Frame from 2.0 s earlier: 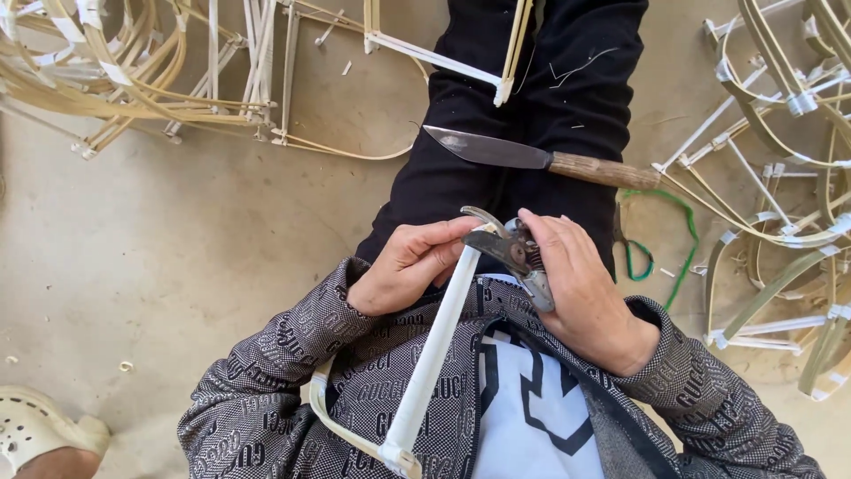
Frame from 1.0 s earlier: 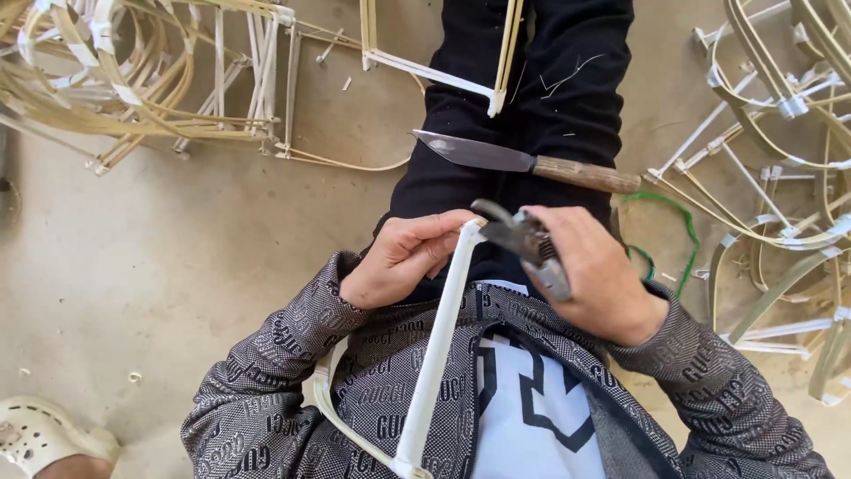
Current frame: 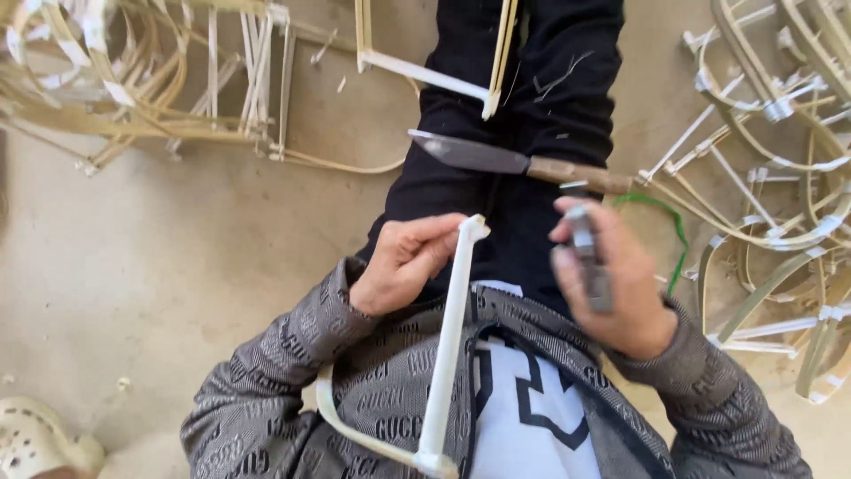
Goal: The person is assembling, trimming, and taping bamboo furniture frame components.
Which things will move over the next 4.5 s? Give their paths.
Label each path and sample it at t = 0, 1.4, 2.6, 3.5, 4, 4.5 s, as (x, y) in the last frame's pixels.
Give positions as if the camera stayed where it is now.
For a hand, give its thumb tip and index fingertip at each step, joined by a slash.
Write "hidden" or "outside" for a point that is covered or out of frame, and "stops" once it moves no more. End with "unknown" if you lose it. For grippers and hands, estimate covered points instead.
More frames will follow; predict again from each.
U-shaped bamboo frame with white taped crossbar: (445, 353) (425, 249) (440, 354) (448, 365) (406, 329) (429, 334)
red-handled pruning shears: (586, 253) (575, 206) (497, 215) (484, 204) (496, 215) (511, 247)
left hand: (459, 238)/(480, 221) (362, 173)/(386, 136) (465, 244)/(486, 231) (479, 279)/(489, 273) (433, 227)/(456, 206) (449, 235)/(469, 210)
right hand: (562, 247)/(565, 204) (537, 238)/(542, 205) (487, 264)/(503, 175) (500, 280)/(503, 280) (504, 260)/(505, 176) (521, 273)/(516, 206)

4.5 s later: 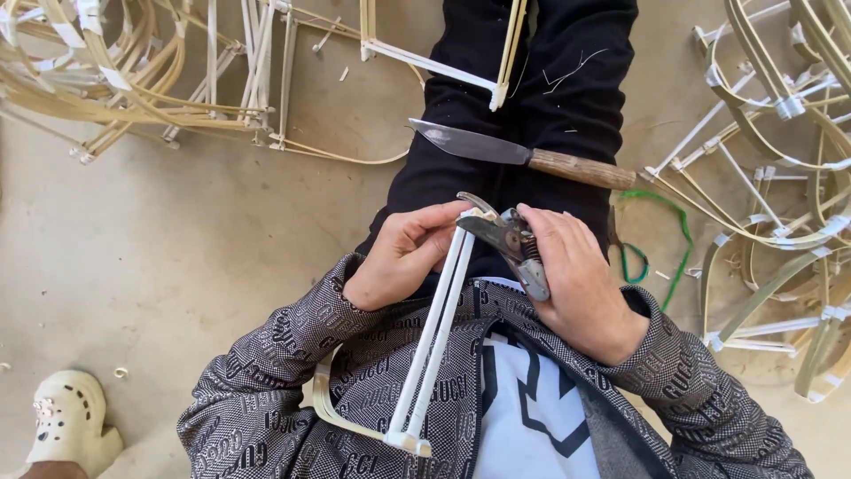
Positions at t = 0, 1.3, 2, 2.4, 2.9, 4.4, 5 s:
U-shaped bamboo frame with white taped crossbar: (433, 333) (464, 228) (453, 158) (478, 151) (551, 197) (511, 303) (502, 344)
red-handled pruning shears: (519, 246) (491, 235) stops
wooden-handled knife: (528, 157) (534, 161) (666, 129) (561, 139) hidden (598, 291) (507, 302)
left hand: (455, 233)/(476, 208) (353, 118)/(370, 71) (413, 166)/(394, 44) (448, 244)/(458, 133) (510, 187)/(531, 140) (461, 232)/(485, 221) (437, 288)/(465, 273)
right hand: (528, 273)/(525, 205) (510, 177)/(513, 134) (633, 107)/(604, 102) (519, 138)/(519, 124) (590, 128)/(567, 73) (567, 213)/(557, 193) (493, 281)/(478, 267)

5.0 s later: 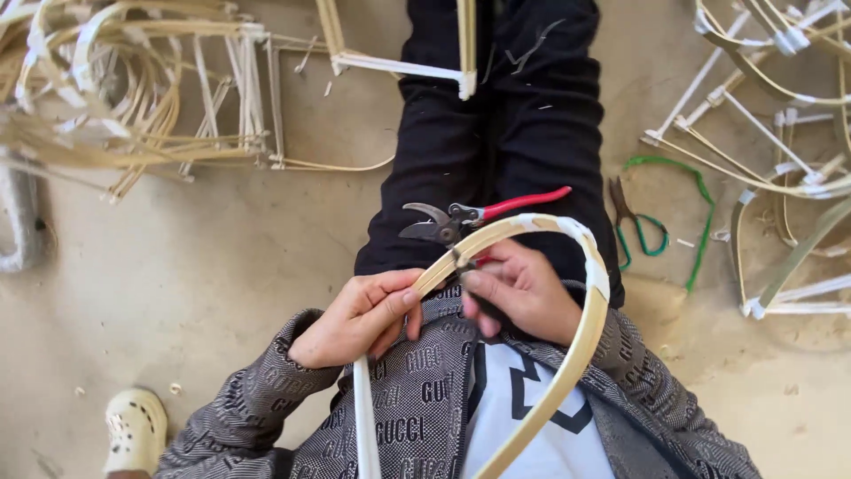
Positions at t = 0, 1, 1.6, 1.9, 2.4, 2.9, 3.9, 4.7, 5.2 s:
U-shaped bamboo frame with white taped crossbar: (485, 339) (527, 321) (519, 322) (488, 345) (490, 337) (466, 352) (435, 348) (426, 329) (293, 219)
wooden-handled knife: (489, 295) (471, 296) (463, 295) (497, 298) (475, 298) (484, 296) (465, 302) hidden hidden
left hand: (413, 292)/(443, 273) (429, 276)/(457, 276) (422, 286)/(448, 286) (403, 304)/(430, 307) (405, 303)/(431, 306) (379, 331)/(403, 334) (421, 289)/(438, 273) (426, 263)/(446, 233) (418, 226)/(441, 194)
right hand: (471, 277)/(457, 264) (468, 291)/(459, 249) (462, 294)/(450, 257) (484, 267)/(477, 258) (465, 280)/(452, 267) (473, 276)/(466, 267) (444, 277)/(435, 264) (466, 294)/(447, 225) (468, 228)/(425, 195)

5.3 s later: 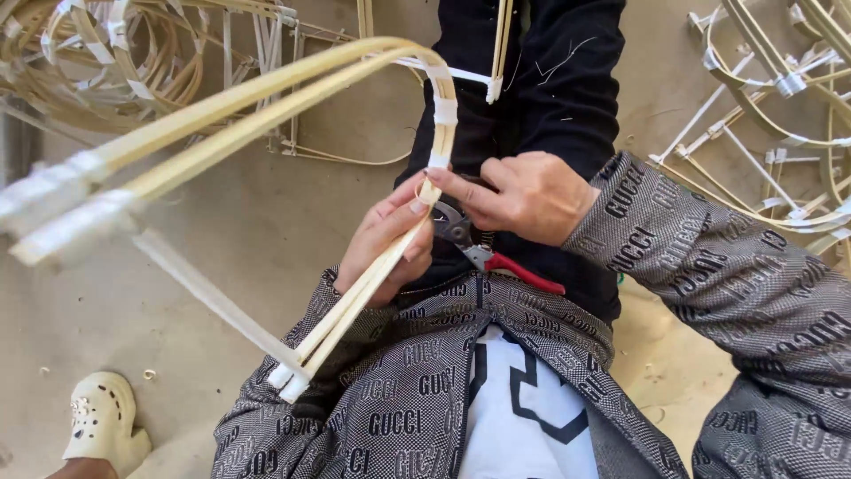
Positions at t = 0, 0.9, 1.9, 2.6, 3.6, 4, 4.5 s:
U-shaped bamboo frame with white taped crossbar: (286, 186) (303, 165) (546, 253) (487, 228) (437, 181) (490, 170) (492, 178)
wooden-handled knife: hidden (543, 233) (485, 272) (519, 287) (531, 291) (544, 301) (547, 299)
left hand: (418, 203)/(442, 174) (404, 221)/(435, 201) (429, 222)/(446, 209) (429, 224)/(446, 216) (415, 241)/(428, 245) (435, 242)/(449, 234) (433, 247)/(452, 234)
right hand: (472, 207)/(432, 172) (500, 168)/(458, 152) (456, 240)/(444, 203) (459, 234)/(447, 213) (474, 234)/(462, 181) (477, 223)/(460, 209) (471, 232)/(458, 226)

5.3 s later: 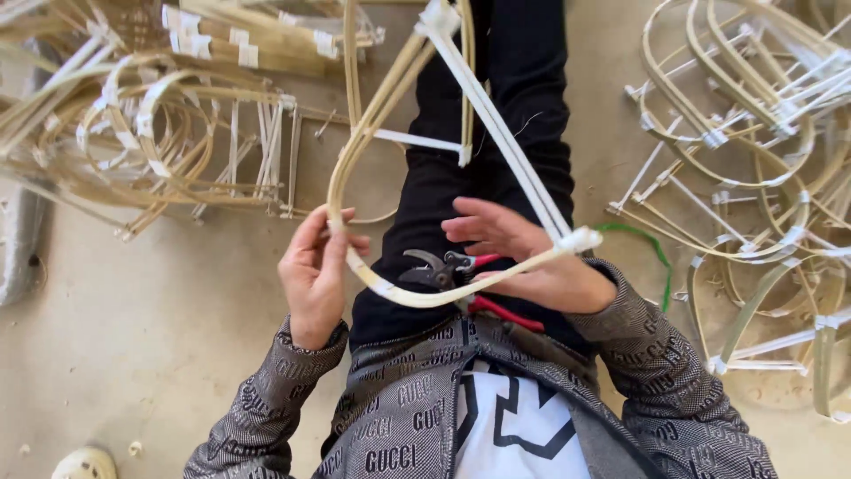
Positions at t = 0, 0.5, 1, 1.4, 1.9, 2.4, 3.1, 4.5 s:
U-shaped bamboo frame with white taped crossbar: (445, 186) (521, 195) (514, 199) (481, 274) (410, 334) (459, 402) (392, 383) (408, 376)
red-handled pruning shears: (460, 277) (460, 277) (460, 277) (460, 277) (460, 277) (460, 277) (464, 281) (509, 253)
wooden-handled knife: (487, 307) (464, 291) stops
left hand: (345, 233)/(345, 208) (423, 290)/(447, 246) (422, 248)/(446, 229) (398, 274)/(428, 271) (473, 240)/(494, 225) (483, 325)/(498, 318) (445, 283)/(465, 251) (423, 274)/(435, 244)
right hand: (473, 287)/(458, 208) (554, 193)/(538, 181) (577, 210)/(559, 203) (548, 231)/(539, 218) (498, 272)/(489, 255) (505, 331)/(516, 324) (493, 289)/(478, 259) (504, 270)/(500, 222)

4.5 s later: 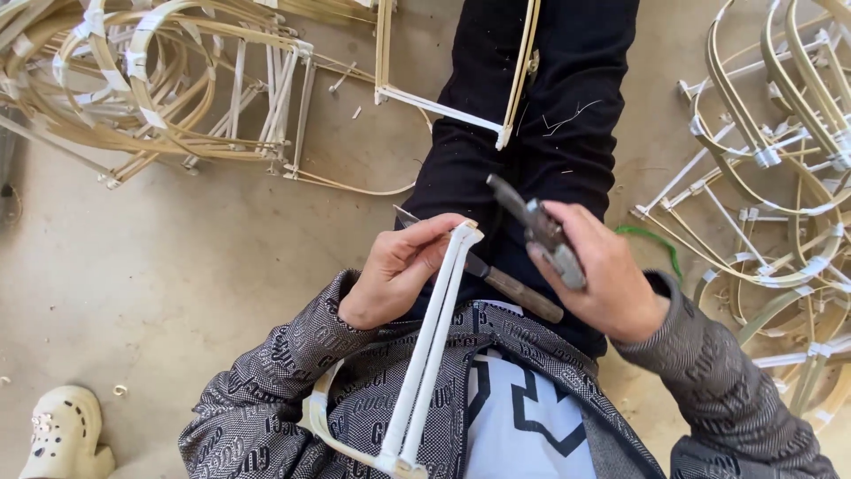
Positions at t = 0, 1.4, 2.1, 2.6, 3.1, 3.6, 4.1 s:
U-shaped bamboo frame with white taped crossbar: (419, 353) (543, 178) outside stops
red-handled pruning shears: (545, 237) (495, 224) stops
U-shaped bamboo frame with white taped crossbar: (455, 60) (455, 60) outside outside (519, 140) (379, 213) (408, 306)
left hand: (449, 248)/(466, 217) (435, 106)/(428, 43) (502, 41)/(521, 29) outside (350, 57)/outside (401, 82)/(402, 27) (453, 179)/(471, 141)
right hand: (535, 254)/(539, 201) (600, 231)/(578, 203) (774, 253)/(760, 224) (581, 214)/(616, 126) (579, 257)/(597, 228) (479, 307)/(477, 252) (507, 260)/(508, 178)

